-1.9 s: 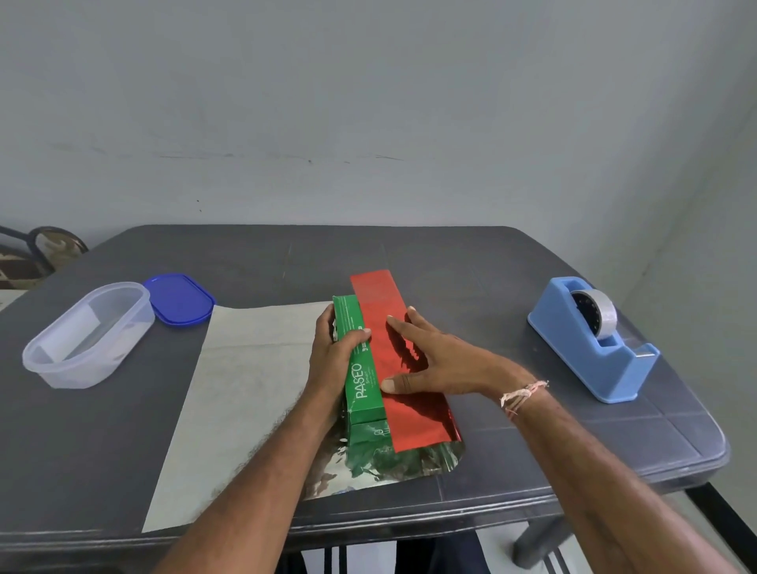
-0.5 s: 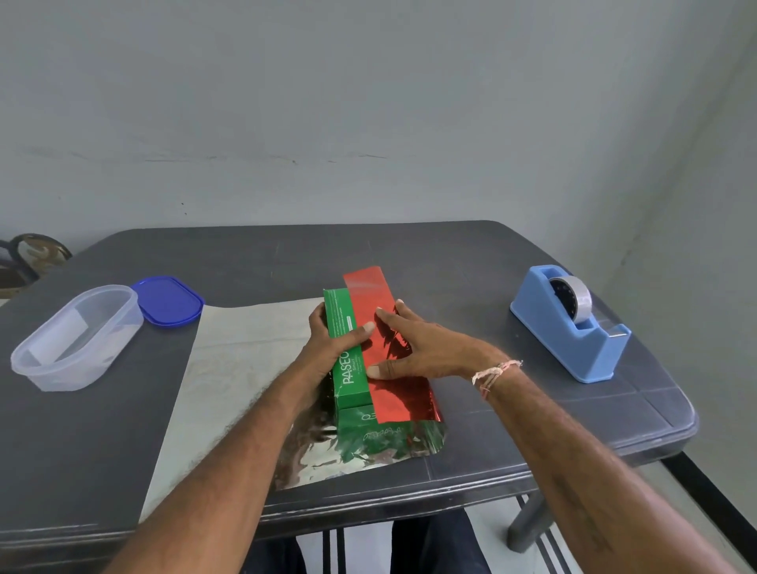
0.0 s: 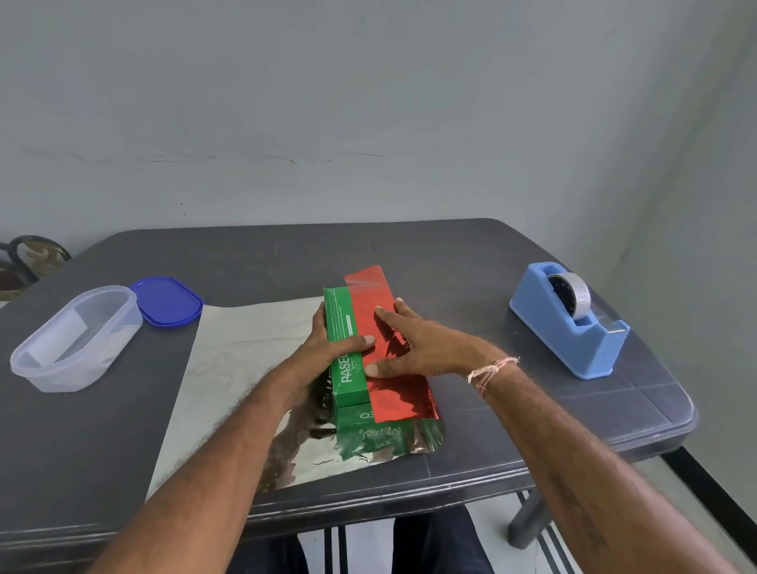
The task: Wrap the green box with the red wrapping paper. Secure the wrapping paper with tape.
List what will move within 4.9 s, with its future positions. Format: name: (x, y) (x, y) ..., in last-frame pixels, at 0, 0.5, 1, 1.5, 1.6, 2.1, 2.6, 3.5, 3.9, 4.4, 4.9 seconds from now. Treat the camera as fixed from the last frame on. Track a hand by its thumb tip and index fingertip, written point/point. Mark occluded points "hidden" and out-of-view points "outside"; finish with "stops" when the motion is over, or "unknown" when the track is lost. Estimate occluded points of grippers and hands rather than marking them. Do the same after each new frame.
blue tape dispenser: (568, 321) (568, 321) (568, 321) (531, 312) (504, 308) (454, 299) (455, 301) (453, 305) (449, 296) stops
right hand: (367, 369)/(379, 304) (393, 350)/(417, 299) (546, 343)/(642, 324) (532, 335)/(571, 328) (504, 330)/(540, 318) (479, 286)/(477, 309) (475, 292)/(482, 298) (470, 299)/(474, 302) (476, 304)/(473, 306) (475, 320)/(477, 324) (477, 319)/(474, 333)

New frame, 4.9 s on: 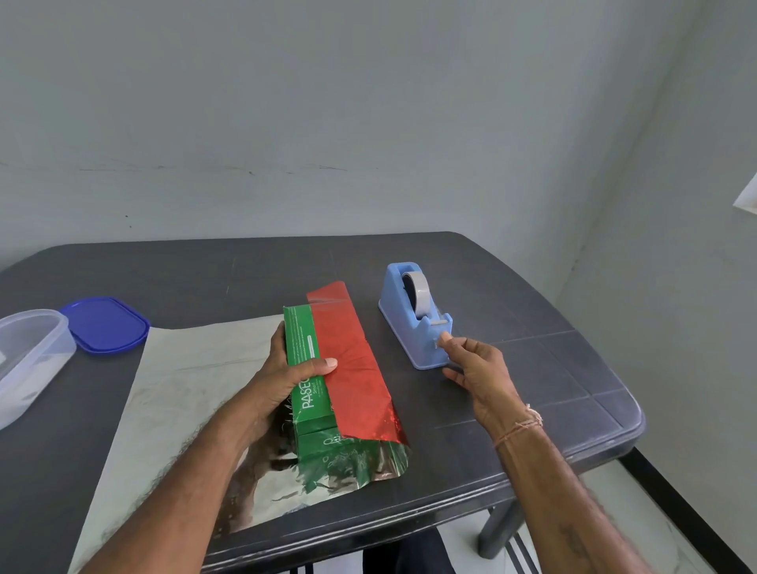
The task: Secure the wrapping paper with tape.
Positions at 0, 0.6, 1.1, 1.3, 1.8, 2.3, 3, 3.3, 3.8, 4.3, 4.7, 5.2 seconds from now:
piece of clear tape: hidden hidden (443, 353) (445, 362) (345, 314) (325, 332) (319, 341) (320, 340) (319, 337) (320, 330) (309, 329) hidden
right hand: (442, 335)/(439, 348) (437, 339)/(437, 351) (434, 359)/(435, 372) (435, 366)/(431, 378) (354, 327)/(357, 328) (329, 339)/(332, 338) (314, 340)/(322, 332) (316, 341)/(323, 333) (318, 342)/(317, 319) (323, 330)/(324, 325) (297, 327)/(331, 320) (405, 303)/(415, 287)

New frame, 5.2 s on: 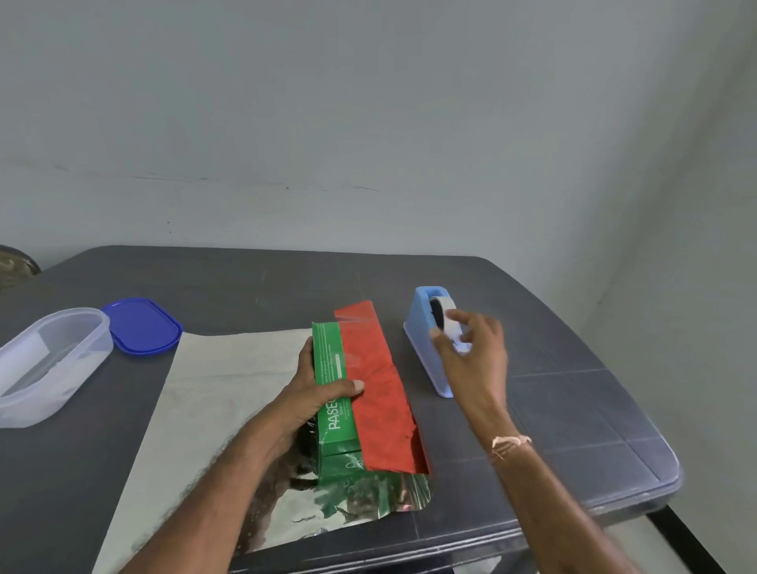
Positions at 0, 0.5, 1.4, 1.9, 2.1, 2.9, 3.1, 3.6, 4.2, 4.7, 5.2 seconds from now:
piece of clear tape: hidden hidden hidden hidden hidden (463, 380) (415, 340) (345, 317) (341, 321) (343, 309) (340, 322)
right hand: (436, 329)/(446, 314) (458, 337)/(466, 345) (464, 355)/(470, 361) (471, 364)/(466, 376) (471, 365)/(467, 378) (460, 383)/(455, 391) (419, 348)/(413, 356) (351, 325)/(356, 326) (345, 325)/(346, 327) (352, 312)/(353, 317) (345, 326)/(347, 330)

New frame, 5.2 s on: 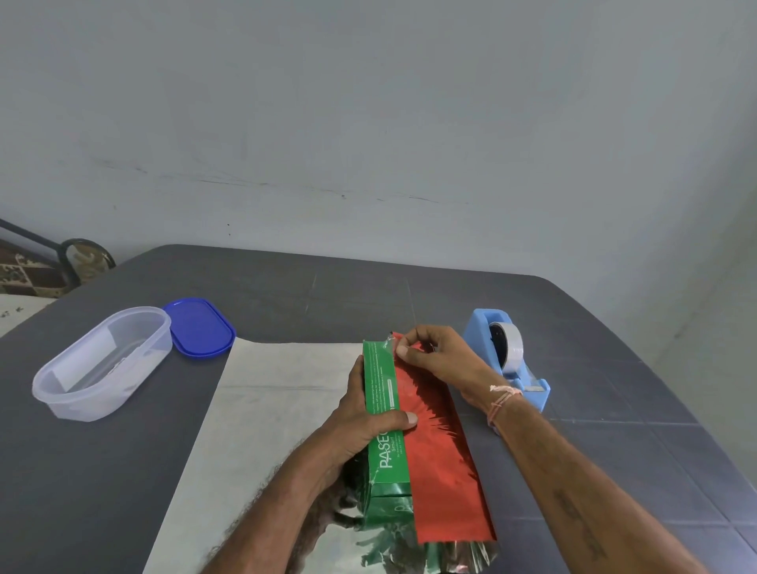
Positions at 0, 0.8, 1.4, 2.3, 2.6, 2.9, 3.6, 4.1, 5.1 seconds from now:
piece of clear tape: (393, 343) (394, 346) (397, 329) (396, 340) (394, 344) (394, 346) (394, 344) (395, 340) (410, 335)
right hand: (397, 348)/(399, 352) (390, 351)/(397, 350) (401, 334)/(401, 333) (403, 347)/(403, 353) (394, 355)/(400, 356) (393, 357)/(399, 357) (394, 353)/(392, 339) (399, 341)/(402, 338) (416, 333)/(430, 312)

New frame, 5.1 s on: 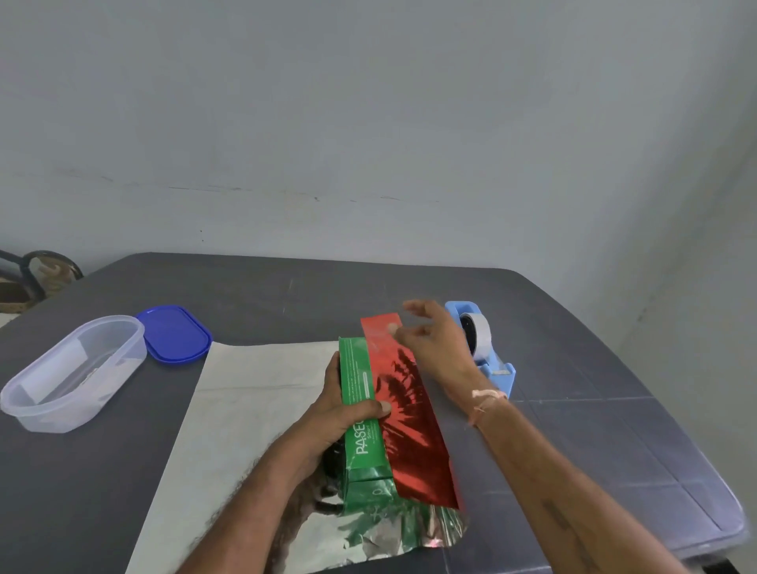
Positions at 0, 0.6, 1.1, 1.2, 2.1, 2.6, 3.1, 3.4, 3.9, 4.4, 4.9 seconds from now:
red and silver wrapping paper: (297, 441) (292, 443) (292, 445) (291, 444) (293, 442) (296, 442) (297, 449) (296, 450) (300, 459) stops
piece of clear tape: (383, 329) (379, 331) (383, 336) (385, 336) (385, 337) (382, 338) (382, 337) (381, 335) (386, 346) stops
piece of clear tape: hidden hidden hidden hidden hidden (502, 408) (401, 410) (403, 414) (406, 414) (417, 415) (398, 431)
left hand: (392, 412)/(358, 350) (393, 413)/(359, 351) (400, 420)/(357, 352) (396, 417)/(357, 353) (395, 414)/(360, 355) (397, 413)/(358, 352) (396, 415)/(359, 351) (394, 402)/(345, 338) (387, 427)/(390, 399) (410, 470)/(385, 403) (406, 473)/(380, 402)
right hand: (389, 327)/(402, 307) (492, 355)/(499, 369) (498, 358)/(498, 365) (501, 364)/(503, 370) (497, 386)/(492, 400) (501, 410)/(492, 423) (407, 418)/(405, 413) (412, 433)/(409, 420) (417, 432)/(412, 419) (423, 437)/(418, 421) (404, 438)/(406, 434)

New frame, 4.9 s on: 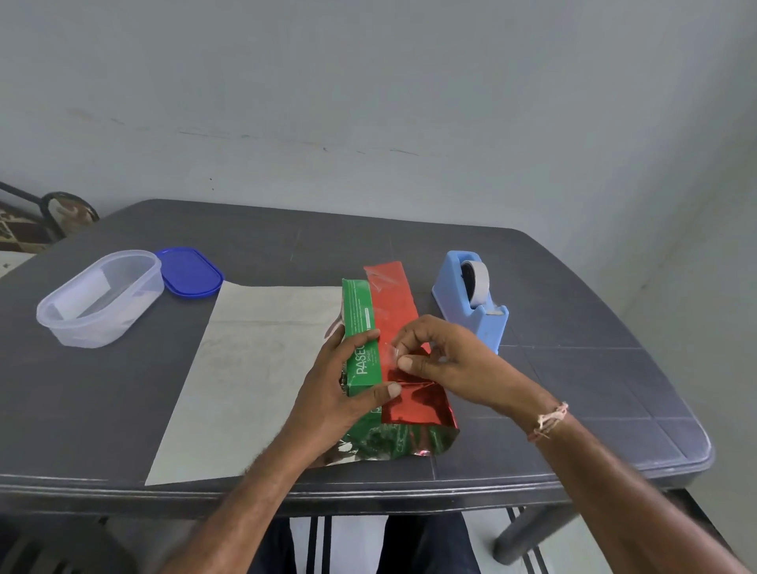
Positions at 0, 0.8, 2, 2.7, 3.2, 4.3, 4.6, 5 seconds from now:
piece of clear tape: (394, 354) (384, 363) (381, 351) (376, 352) hidden hidden hidden hidden
left hand: (399, 387)/(378, 329) (402, 395)/(376, 330) (402, 395)/(378, 327) (403, 395)/(377, 327) (365, 352)/(348, 308) (237, 339)/(212, 345) (232, 326)/(198, 319) (232, 330)/(215, 345)
right hand: (399, 360)/(401, 357) (388, 367)/(390, 359) (387, 357)/(385, 335) (371, 354)/(387, 314) (353, 326)/(396, 296) (341, 342)/(388, 300) stops

